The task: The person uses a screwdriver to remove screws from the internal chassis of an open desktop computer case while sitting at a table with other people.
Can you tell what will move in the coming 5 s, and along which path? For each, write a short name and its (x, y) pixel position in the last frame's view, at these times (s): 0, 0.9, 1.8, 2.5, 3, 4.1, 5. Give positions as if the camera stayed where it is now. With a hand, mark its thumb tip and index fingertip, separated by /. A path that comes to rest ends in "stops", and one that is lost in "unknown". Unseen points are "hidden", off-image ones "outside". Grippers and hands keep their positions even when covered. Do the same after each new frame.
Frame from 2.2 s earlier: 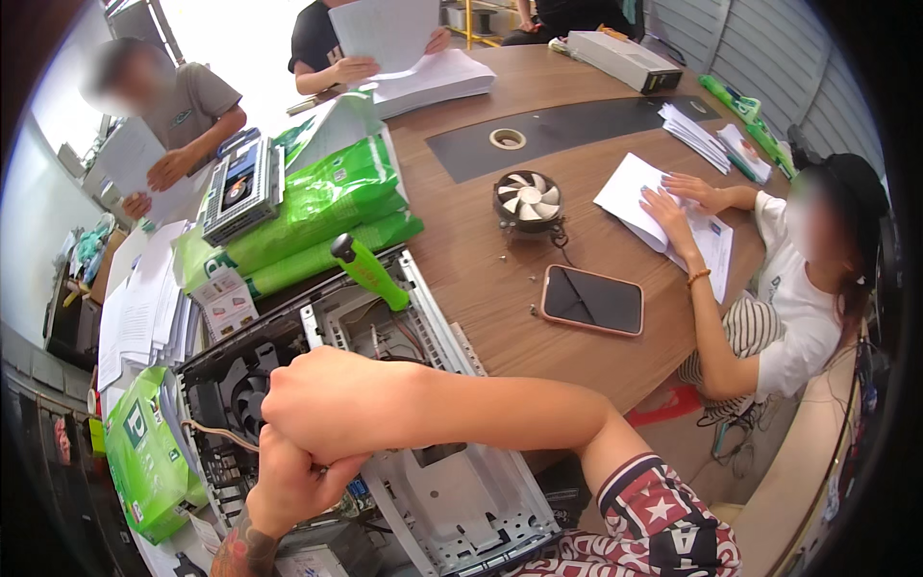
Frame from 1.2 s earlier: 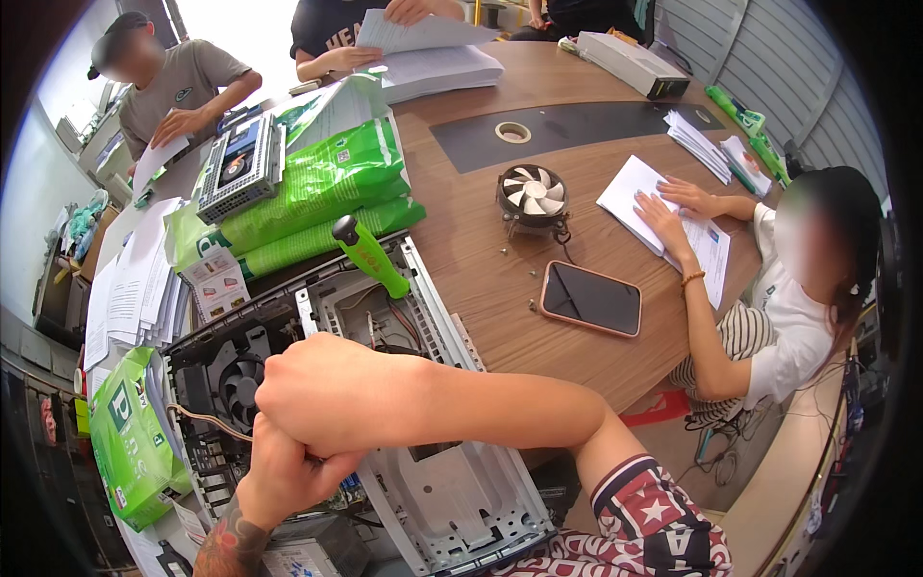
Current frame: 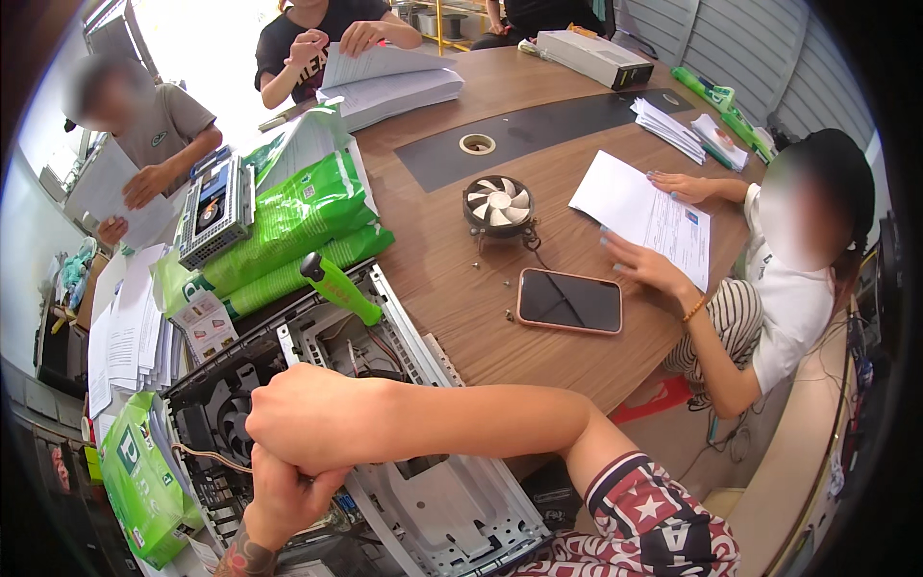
left hand: (339, 457)/(332, 447) (325, 474)/(307, 439) (333, 474)/(326, 465) (324, 506)/(319, 481) (331, 510)/(325, 476) (332, 517)/(330, 485) (341, 529)/(340, 512)
right hand: (315, 455)/(304, 440) (265, 441)/(238, 413) (298, 471)/(295, 457) (288, 492)/(279, 481) (324, 502)/(310, 489) (328, 534)/(303, 528) (303, 510)/(291, 501)

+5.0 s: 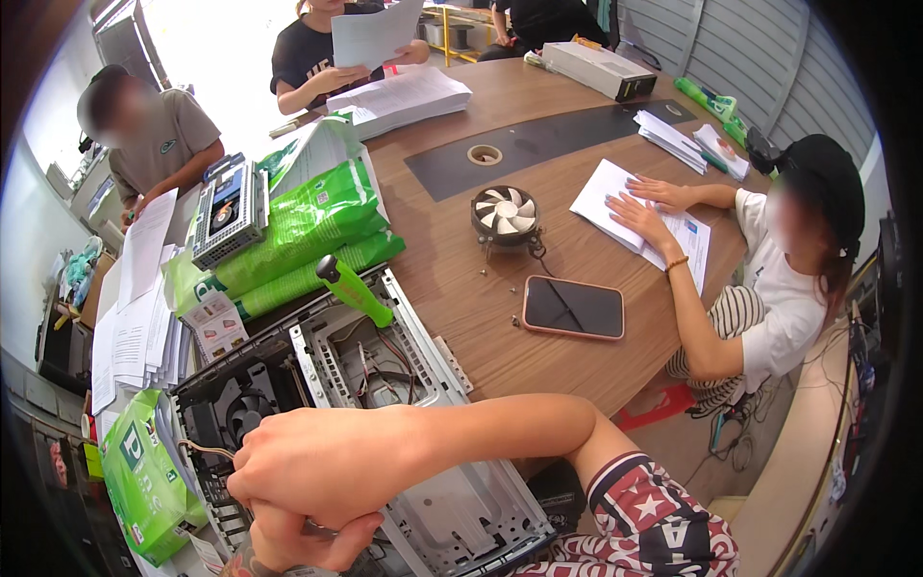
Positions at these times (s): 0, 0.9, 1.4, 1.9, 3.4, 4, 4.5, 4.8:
left hand: (348, 527)/(349, 509) (324, 511)/(281, 420) (328, 465)/(333, 449) (327, 453)/(334, 443) (273, 413)/(311, 393) (261, 415)/(309, 396) (256, 424)/(307, 394) (265, 423)/(312, 394)
right hand: (312, 507)/(300, 498) (296, 460)/(233, 443) (351, 322)/(350, 288) (333, 297)/(350, 271) (302, 317)/(288, 225) (437, 257)/(402, 258) (430, 294)/(414, 259) (431, 302)/(419, 269)

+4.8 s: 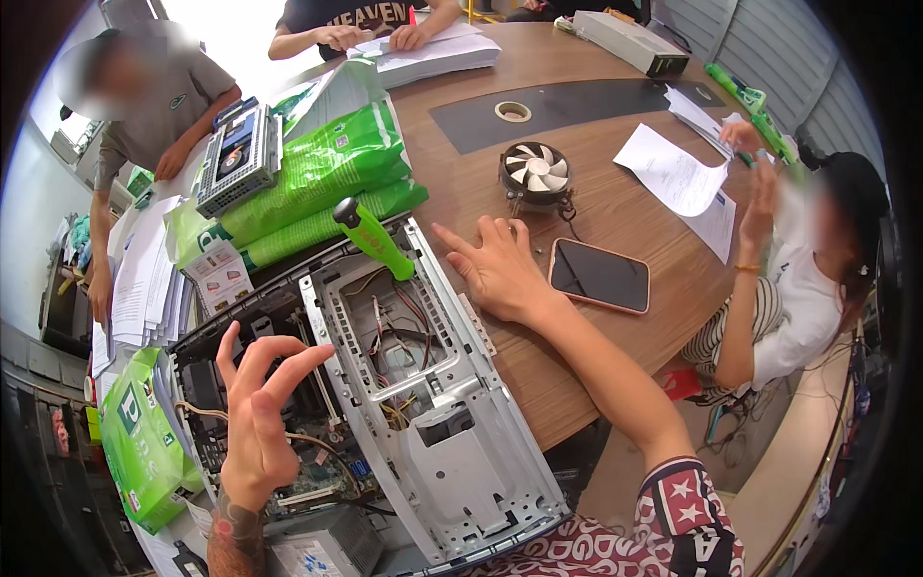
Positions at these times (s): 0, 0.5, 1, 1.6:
left hand: (267, 388)/(321, 354) (281, 395)/(336, 372) (268, 402)/(331, 384) (279, 398)/(333, 380)
right hand: (451, 258)/(440, 223) (442, 271)/(440, 241) stops

